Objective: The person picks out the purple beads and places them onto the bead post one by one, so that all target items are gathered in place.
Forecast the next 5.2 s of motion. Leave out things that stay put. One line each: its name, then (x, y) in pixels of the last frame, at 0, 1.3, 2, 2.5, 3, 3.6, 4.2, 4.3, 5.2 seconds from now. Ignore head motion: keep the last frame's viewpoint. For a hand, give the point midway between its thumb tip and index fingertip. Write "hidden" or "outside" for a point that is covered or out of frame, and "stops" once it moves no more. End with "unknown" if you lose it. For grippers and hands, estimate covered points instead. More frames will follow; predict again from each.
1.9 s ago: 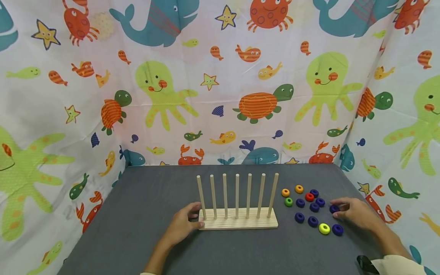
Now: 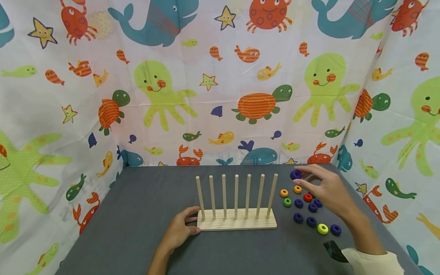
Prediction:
purple bead: (296, 175) (245, 175) (218, 178) (207, 179) (201, 177) (198, 176) (203, 218) stops
right hand: (295, 175) (248, 177) (221, 179) (210, 179) (203, 177) (200, 176) (204, 176) (207, 175) (252, 177)

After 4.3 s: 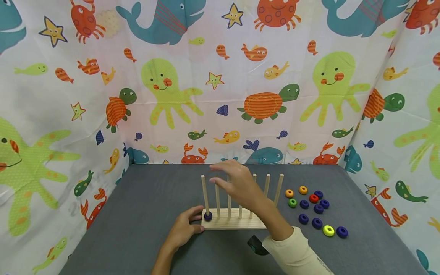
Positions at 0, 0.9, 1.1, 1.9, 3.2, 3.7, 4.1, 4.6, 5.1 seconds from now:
purple bead: (342, 232) (342, 232) (342, 232) (342, 232) (342, 232) (342, 231) (341, 232) (342, 227) (333, 213)
right hand: (212, 175) (257, 177) (270, 179) (307, 192) (338, 221) (338, 228) (339, 233) (339, 227) (332, 209)

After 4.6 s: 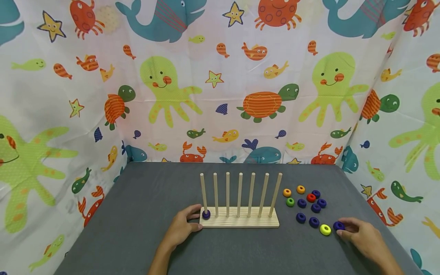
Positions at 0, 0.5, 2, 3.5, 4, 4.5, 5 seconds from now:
purple bead: (339, 226) (331, 211) (301, 181) (250, 175) (233, 178) (217, 177) (207, 176)
right hand: (336, 226) (329, 208) (301, 181) (252, 177) (235, 179) (220, 178) (210, 177)

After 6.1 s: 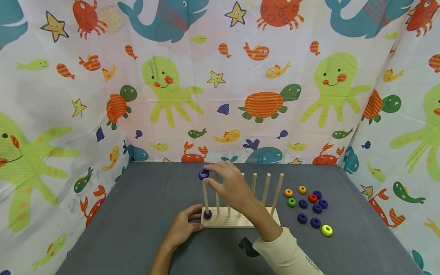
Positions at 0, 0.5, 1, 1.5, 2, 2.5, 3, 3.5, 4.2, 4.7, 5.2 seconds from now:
purple bead: (203, 175) (207, 211) stops
purple bead: (302, 218) (302, 218) (302, 218) (302, 218) (302, 218) (302, 218) (302, 218) (302, 218) (301, 218) (301, 215) (300, 204)
right hand: (206, 174) (214, 172) (238, 173) (265, 179) (284, 188) (294, 191) (300, 196) (301, 206) (301, 215) (300, 212) (299, 203)

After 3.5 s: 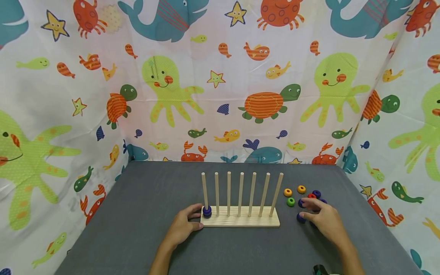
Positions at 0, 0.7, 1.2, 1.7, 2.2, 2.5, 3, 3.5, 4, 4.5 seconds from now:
purple bead: (300, 218) (301, 217) (301, 215) (300, 204) (300, 186) (299, 176) (286, 168) (262, 168) (237, 171) (218, 175)
right hand: (300, 206) (301, 214) (300, 212) (298, 203) (299, 185) (299, 177) (288, 168) (265, 170) (239, 173) (221, 176)

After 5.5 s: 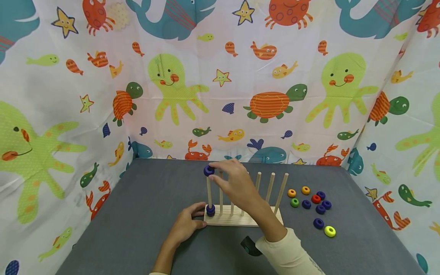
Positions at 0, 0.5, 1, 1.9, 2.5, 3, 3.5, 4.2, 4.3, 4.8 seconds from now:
purple bead: (209, 171) (208, 174) (210, 204) stops
right hand: (211, 172) (211, 171) (221, 169) (269, 175) (291, 185) (306, 191) (313, 202) (316, 218) stops

